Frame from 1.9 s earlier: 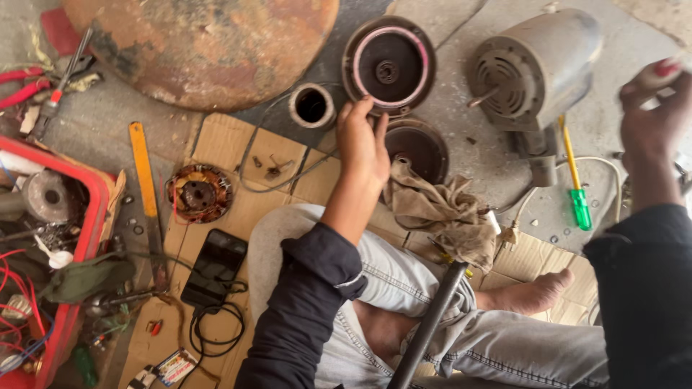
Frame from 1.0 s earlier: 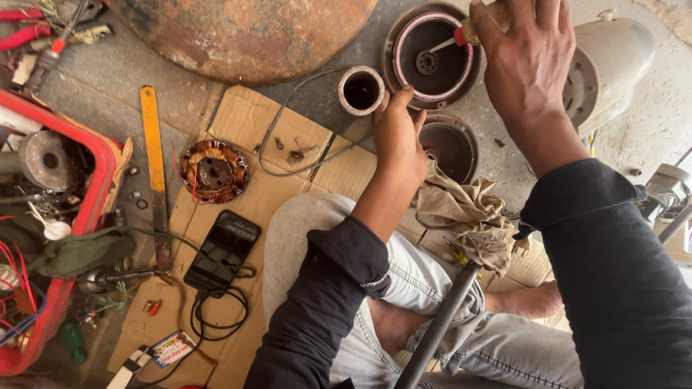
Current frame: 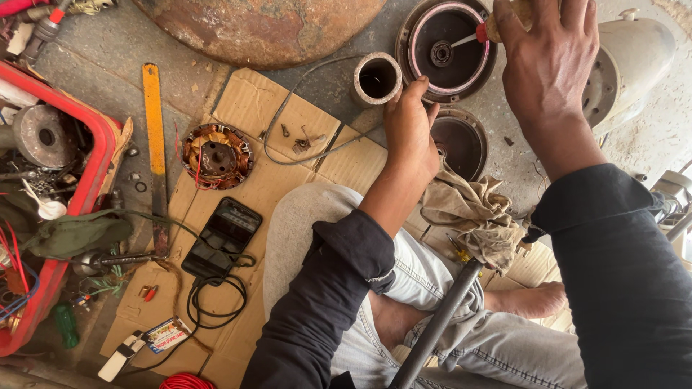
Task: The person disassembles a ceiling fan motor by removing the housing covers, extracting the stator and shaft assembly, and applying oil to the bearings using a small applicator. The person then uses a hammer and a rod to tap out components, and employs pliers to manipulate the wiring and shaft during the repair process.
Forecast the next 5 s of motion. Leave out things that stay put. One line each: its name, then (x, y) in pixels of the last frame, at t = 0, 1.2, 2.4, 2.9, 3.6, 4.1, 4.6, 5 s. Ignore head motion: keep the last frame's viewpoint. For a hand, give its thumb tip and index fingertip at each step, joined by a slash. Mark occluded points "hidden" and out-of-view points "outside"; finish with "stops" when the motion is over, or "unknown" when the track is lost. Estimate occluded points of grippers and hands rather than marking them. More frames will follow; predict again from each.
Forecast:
oil bottle with red nozzle: (506, 22) (496, 31) (499, 19) (509, 2) outside stops
right hand: (524, 34)/(508, 13) (505, 48)/(495, 24) (519, 25)/(499, 6) outside (482, 49)/(481, 25) (452, 72)/(439, 53) (454, 56)/(466, 33) (469, 71)/(481, 76)

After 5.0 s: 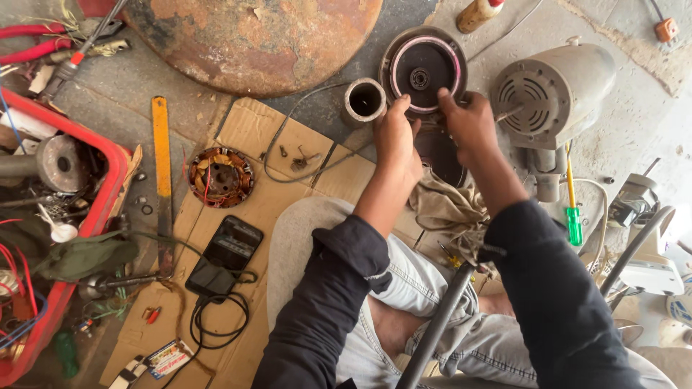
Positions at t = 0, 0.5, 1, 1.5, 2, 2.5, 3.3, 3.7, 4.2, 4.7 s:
motor housing cover with pink ring: (424, 73) (510, 105) (527, 140) (556, 194) (533, 175) (547, 152) (433, 67) (436, 75) stops
dark brown motor housing cover: (438, 155) (438, 155) (438, 155) (438, 155) (438, 155) (438, 155) (438, 155) (438, 155) (438, 155) (495, 167)
beige cloth rag: (448, 212) (448, 212) (448, 212) (448, 212) (448, 212) (448, 212) (448, 212) (496, 223) (538, 162) (538, 162)
left hand: (403, 98)/(398, 97) (485, 131)/(484, 101) (500, 146)/(501, 138) (508, 164)/(530, 186) (491, 140)/(479, 127) (479, 129)/(514, 154) (446, 176)/(429, 179) (486, 219)/(482, 210) (423, 146)/(437, 132) (457, 111)/(455, 106)
right hand: (441, 93)/(452, 98) (519, 124)/(555, 112) (512, 175)/(559, 170) (496, 244)/(588, 180) (565, 164)/(511, 223) (512, 157)/(575, 89) (448, 87)/(465, 67) (515, 201)/(509, 186) (476, 186)/(490, 148) (533, 187)/(532, 176)

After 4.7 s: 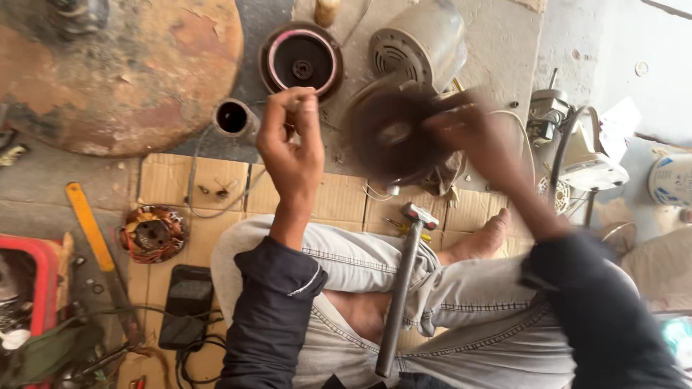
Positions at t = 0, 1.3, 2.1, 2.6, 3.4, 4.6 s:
dark brown motor housing cover: (396, 133) (453, 148) (409, 181) (379, 163) (396, 119) (294, 213)
small yellow screwdriver: (409, 230) (409, 230) (409, 230) (409, 230) (409, 230) (378, 199)
left hand: (316, 99)/(315, 95) (457, 179)/(449, 137) (396, 143)/(469, 160) (356, 132)/(429, 143) (327, 110)/(372, 113) (287, 188)/(308, 161)
right hand: (451, 135)/(449, 124) (482, 168)/(516, 160) (482, 195)/(437, 176) (507, 125)/(457, 176) (441, 133)/(443, 115) (394, 198)/(385, 180)

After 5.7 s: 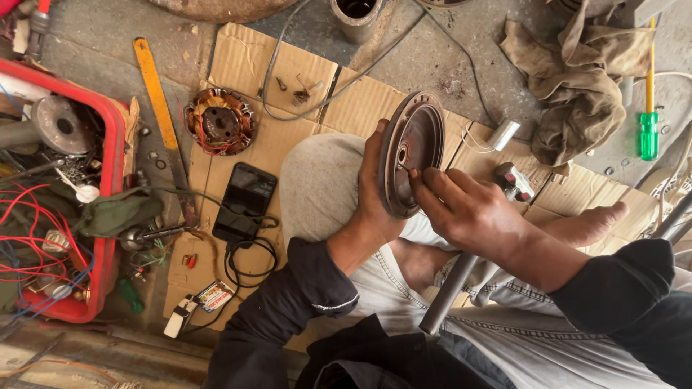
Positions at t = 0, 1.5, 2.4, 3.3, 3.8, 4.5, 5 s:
dark brown motor housing cover: (412, 155) (410, 143) (436, 123) (424, 122) (415, 80) (424, 96) (424, 96)
small yellow screwdriver: (413, 173) hidden hidden (577, 121) (563, 154) (551, 185) (551, 185)
small metal bearing ring: hidden hidden (426, 124) (587, 25) (568, 40) (543, 60) (543, 60)
shiny metal fan shaft: hidden (521, 122) (521, 122) (521, 122) (521, 122) (584, 155) (494, 85)
left hand: (405, 154)/(395, 121) (370, 103)/(421, 102) (390, 111)/(431, 104) (378, 109)/(418, 94) (386, 72)/(409, 64) (567, 178)/(576, 111) (499, 108)/(515, 91)
right hand: (433, 194)/(416, 177) (425, 158)/(423, 150) (445, 148)/(448, 139) (585, 108)/(593, 79) (506, 166)/(507, 151) (650, 161)/(618, 173) outside

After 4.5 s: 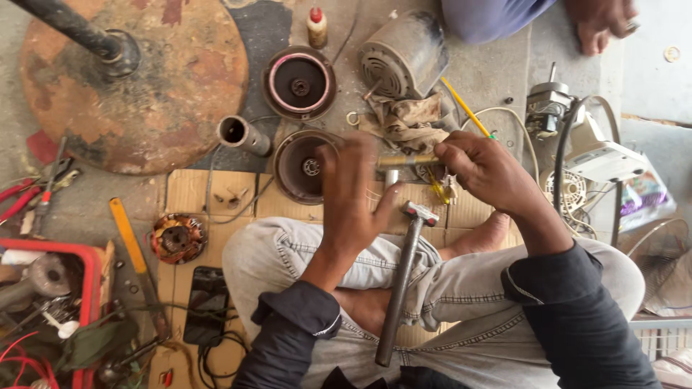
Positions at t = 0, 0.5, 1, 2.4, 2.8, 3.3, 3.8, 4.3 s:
shiny metal fan shaft: (409, 160) (328, 142) (333, 143) (397, 182) (398, 184) (399, 189) (352, 150) (346, 155)
worn brass-coloured fan shaft: hidden hidden (595, 90) (412, 181) (412, 184) (412, 188) (452, 124) (477, 85)
left hand: (386, 181)/(351, 141) (334, 154)/(346, 139) (337, 158)/(337, 132) (389, 204)/(399, 177) (391, 206)/(395, 179) (391, 209)/(395, 180) (350, 168)/(347, 138) (343, 167)/(339, 138)
right hand: (443, 147)/(441, 162) outside/(622, 75) (579, 104)/(604, 73) (421, 153)/(410, 147) (424, 154)/(413, 160) (423, 159)/(412, 170) (545, 96)/(552, 93) (486, 112)/(496, 102)

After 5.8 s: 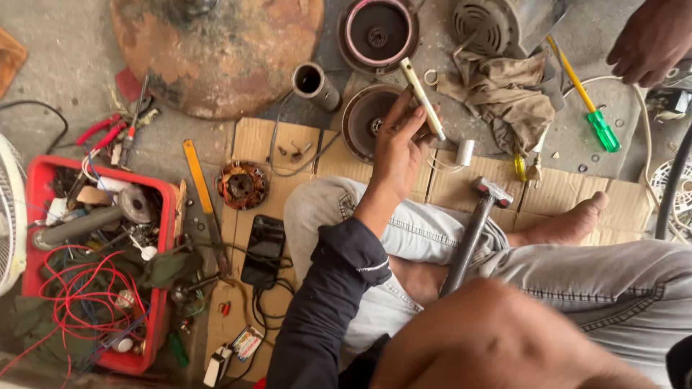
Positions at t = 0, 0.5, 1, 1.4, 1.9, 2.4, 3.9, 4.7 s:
dark brown motor housing cover: (375, 123) (375, 123) (375, 123) (389, 114) (416, 114) (485, 107) (501, 158) (495, 92)
shiny metal fan shaft: (422, 99) (468, 121) (533, 113) (559, 109) (499, 145) hidden hidden (484, 155)
left hand: (421, 111)/(418, 85) (470, 136)/(470, 110) (385, 104)/(363, 99) (376, 119)/(353, 131) (398, 136)/(377, 127) (431, 136)/(414, 111) (443, 138)/(493, 139) (419, 118)/(461, 117)

